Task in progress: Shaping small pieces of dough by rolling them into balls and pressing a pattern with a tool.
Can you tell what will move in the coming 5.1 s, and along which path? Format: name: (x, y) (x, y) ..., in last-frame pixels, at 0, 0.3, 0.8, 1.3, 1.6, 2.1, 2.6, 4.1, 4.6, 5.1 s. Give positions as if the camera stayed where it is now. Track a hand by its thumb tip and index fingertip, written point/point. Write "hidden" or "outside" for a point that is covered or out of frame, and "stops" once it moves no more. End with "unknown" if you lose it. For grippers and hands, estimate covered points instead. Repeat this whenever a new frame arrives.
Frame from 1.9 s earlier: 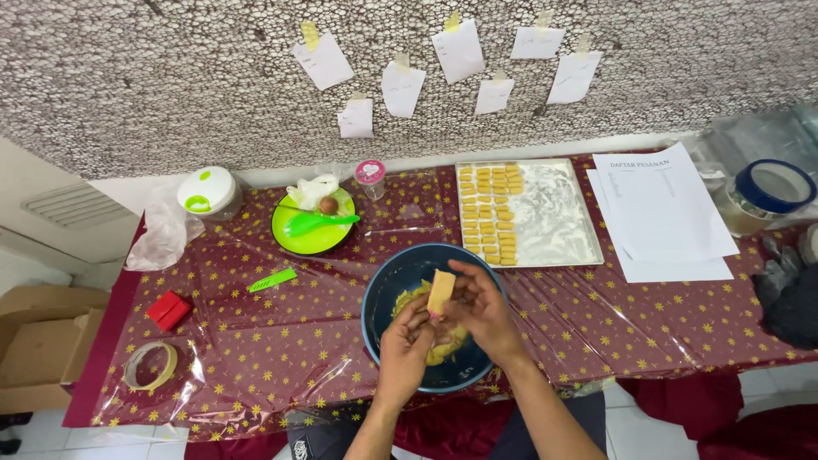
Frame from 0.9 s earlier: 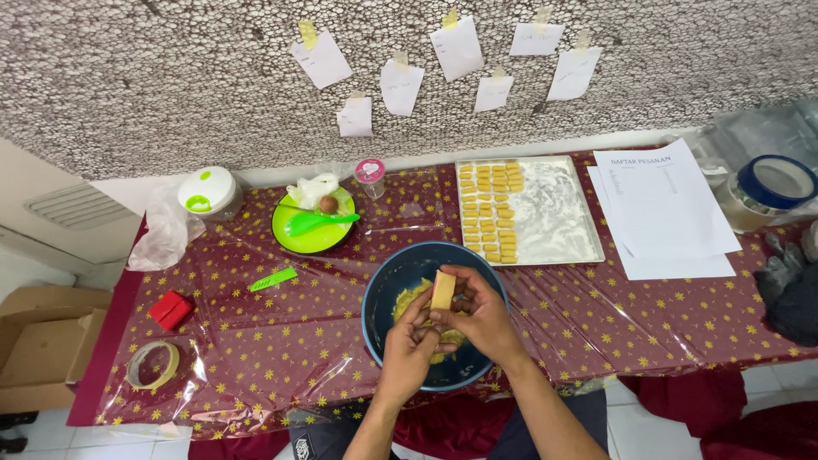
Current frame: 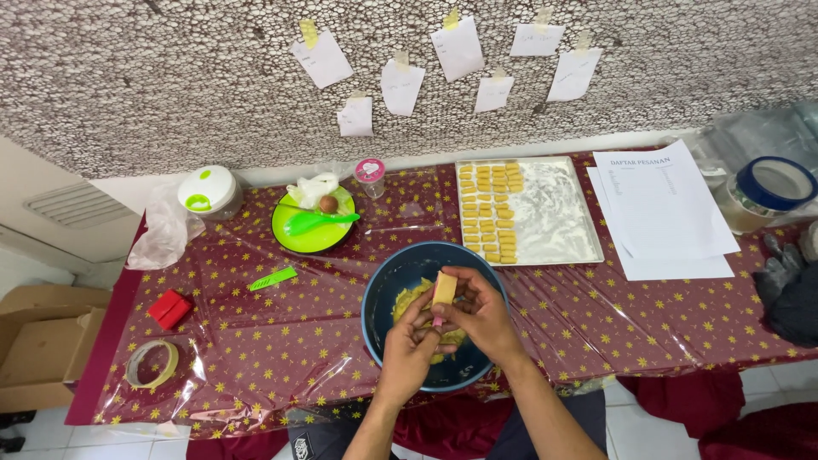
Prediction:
right hand: (434, 309)/(440, 273) (433, 312)/(440, 274) (434, 309)/(440, 274) (437, 308)/(442, 275) (439, 306)/(444, 276) (440, 305)/(447, 278) (441, 303)/(450, 278) (452, 289)/(451, 282) stops

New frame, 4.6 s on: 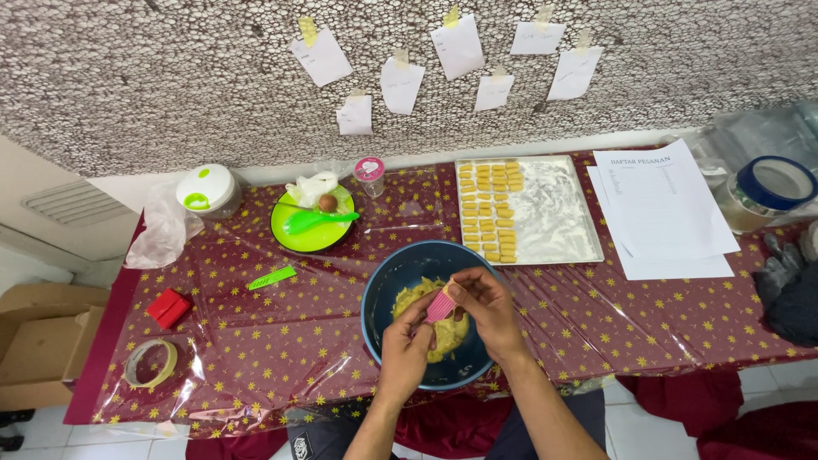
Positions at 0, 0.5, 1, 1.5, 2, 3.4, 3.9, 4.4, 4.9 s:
ridged dough piece: (452, 290) (453, 291) (456, 292) (450, 284) (453, 278) (516, 208) (514, 191) stops
right hand: (452, 289)/(450, 281) (457, 287)/(452, 282) (457, 286)/(453, 284) (446, 293)/(450, 281) (453, 287)/(454, 280) (516, 212)/(512, 204) (518, 193)/(515, 190) (522, 193)/(514, 187) (525, 195)/(519, 182)

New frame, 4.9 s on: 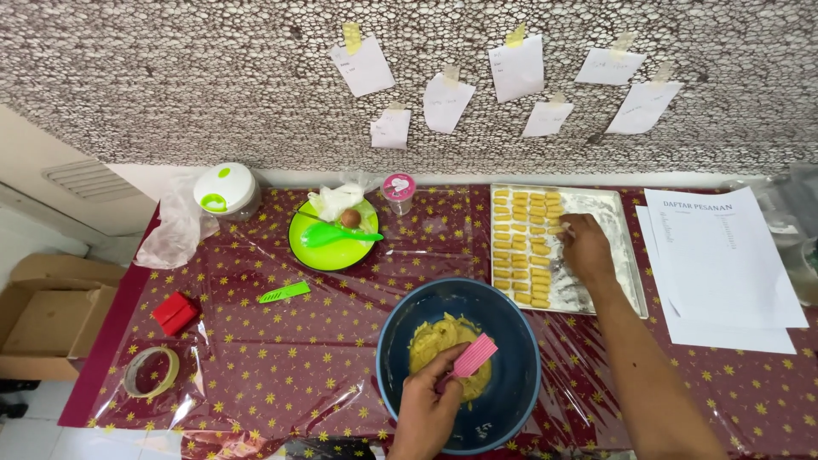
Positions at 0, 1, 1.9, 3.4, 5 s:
pink ridged dough tool: (473, 356) (467, 352) (435, 330) (445, 345) (405, 339)
left hand: (456, 381)/(470, 344) (450, 378)/(459, 340) (432, 359)/(429, 324) (458, 363)/(451, 383) (413, 365)/(452, 335)
right hand: (565, 235)/(560, 219) (560, 234)/(562, 217) (471, 378)/(461, 361) (464, 375)/(467, 364) outside/(352, 400)

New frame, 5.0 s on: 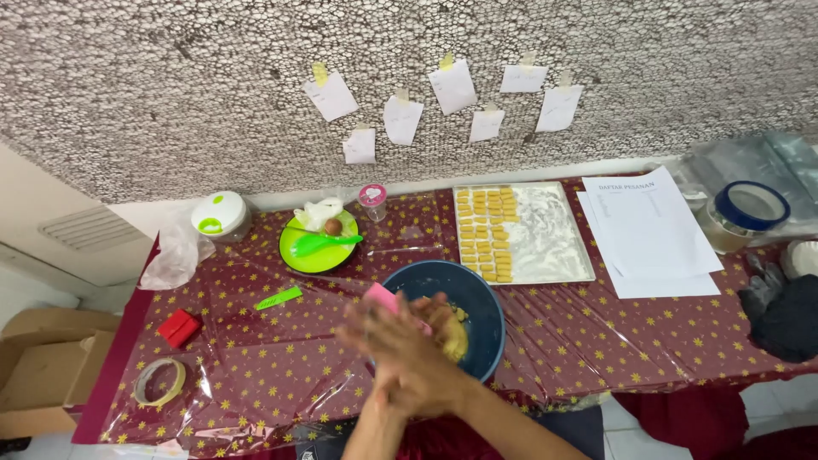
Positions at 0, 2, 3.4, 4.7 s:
pink ridged dough tool: (386, 302) (398, 312) (417, 321) hidden
left hand: (394, 321)/(426, 296) (375, 389)/(355, 318) (395, 315)/(431, 326) (374, 356)/(391, 307)
right hand: (384, 400)/(342, 326) (379, 428)/(344, 342) (388, 410)/(350, 326) (364, 424)/(328, 343)

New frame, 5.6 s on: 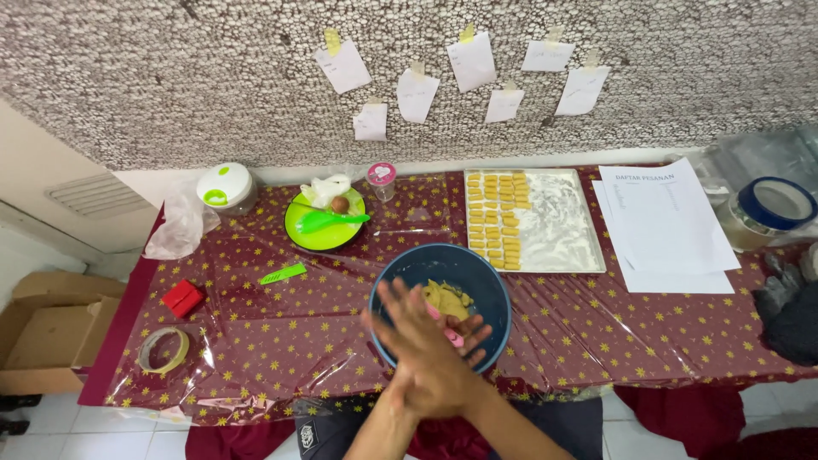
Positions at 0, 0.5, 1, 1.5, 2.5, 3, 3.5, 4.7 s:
pink ridged dough tool: (441, 322) (417, 311) (397, 301) (402, 301) (398, 299) (407, 296) (389, 292) (432, 292)
small dough ball: hidden hidden hidden hidden hidden hidden (410, 328) (440, 309)
left hand: (372, 389)/(360, 314) (407, 367)/(399, 315) (393, 388)/(346, 319) (392, 287)/(373, 272) (411, 300)/(413, 287) (396, 319)/(360, 297) (409, 292)/(425, 288) (444, 310)/(440, 326)
right hand: (386, 421)/(349, 335) (383, 404)/(347, 322) (384, 394)/(349, 318) (380, 400)/(346, 324) (380, 386)/(347, 314) (392, 389)/(359, 325) (415, 320)/(411, 282) (444, 311)/(442, 308)

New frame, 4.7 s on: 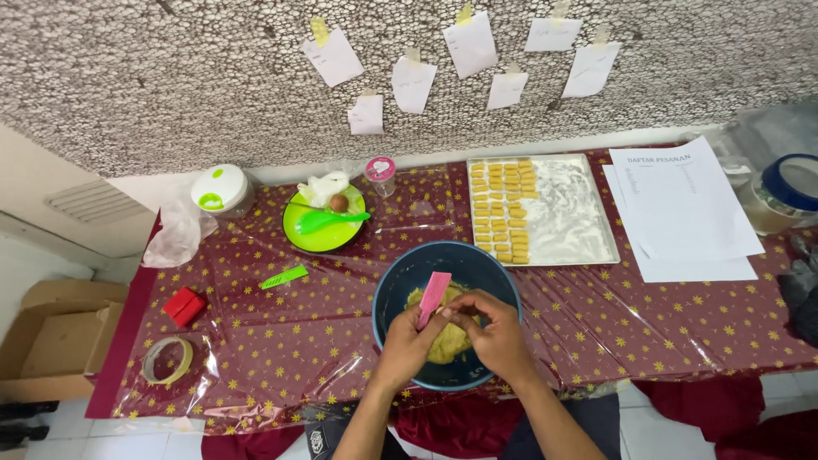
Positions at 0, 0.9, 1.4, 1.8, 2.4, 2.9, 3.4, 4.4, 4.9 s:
pink ridged dough tool: (435, 294) (412, 286) (429, 293) (407, 285) (407, 283) (432, 291) (428, 289) (404, 284) (421, 282)
small dough ball: (444, 312) (434, 301) (440, 310) (420, 300) (422, 301) (441, 307) (434, 306) (422, 302) (440, 310)
left hand: (448, 313)/(444, 329) (424, 302)/(426, 318) (446, 312)/(426, 332) (429, 300)/(423, 320) (420, 301)/(433, 300) (443, 310)/(449, 301) (443, 310)/(435, 328) (416, 301)/(434, 302) (425, 301)/(437, 307)
right hand: (448, 314)/(445, 311) (451, 307)/(450, 304) (452, 310)/(450, 312) (466, 297)/(462, 297) (453, 311)/(444, 301) (447, 313)/(450, 320) (447, 313)/(443, 312) (450, 310)/(446, 305) (446, 319)/(442, 306)

